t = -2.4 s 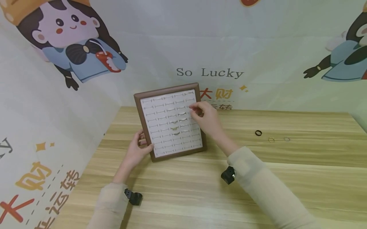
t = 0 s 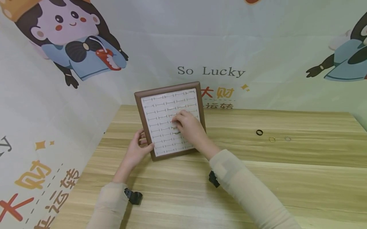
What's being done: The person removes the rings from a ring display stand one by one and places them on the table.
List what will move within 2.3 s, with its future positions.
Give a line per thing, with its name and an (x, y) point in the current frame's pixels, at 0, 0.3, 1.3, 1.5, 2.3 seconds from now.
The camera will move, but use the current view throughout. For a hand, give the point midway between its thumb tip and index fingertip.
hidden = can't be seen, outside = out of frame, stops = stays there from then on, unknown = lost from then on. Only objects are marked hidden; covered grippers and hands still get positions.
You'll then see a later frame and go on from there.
thin silver ring: (174, 121) (174, 121) (174, 121) (174, 120) (195, 110)
right hand: (171, 122) (170, 122) (172, 121) (172, 120) (191, 111)

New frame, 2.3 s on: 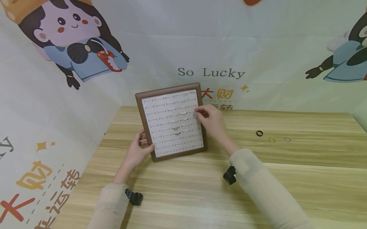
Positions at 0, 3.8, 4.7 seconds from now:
thin silver ring: (195, 111) (296, 140) (295, 139)
right hand: (191, 112) (287, 136) (262, 108)

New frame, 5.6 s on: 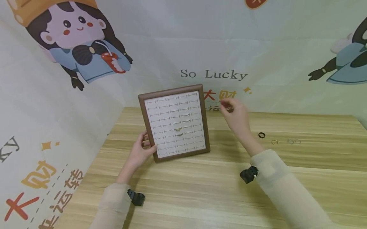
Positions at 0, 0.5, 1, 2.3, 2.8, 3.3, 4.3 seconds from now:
right hand: (214, 105) (194, 115) (184, 122) (182, 130) (179, 130) (176, 130) (175, 130)

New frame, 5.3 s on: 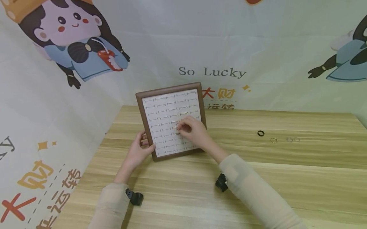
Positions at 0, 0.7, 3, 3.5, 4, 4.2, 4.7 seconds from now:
gold ring: (177, 129) (194, 118) hidden hidden (280, 139) stops
right hand: (176, 129) (189, 120) unknown

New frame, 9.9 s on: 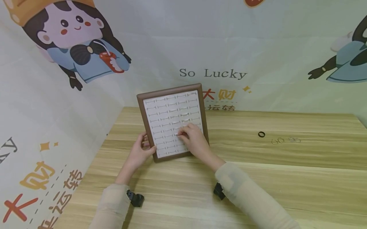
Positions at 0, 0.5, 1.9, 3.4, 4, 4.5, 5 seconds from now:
dark gold ring: (178, 134) (178, 134) (218, 123) (263, 137) (265, 140) stops
right hand: (175, 135) (176, 135) (212, 123) (254, 137) (255, 138) (258, 139) (259, 138)

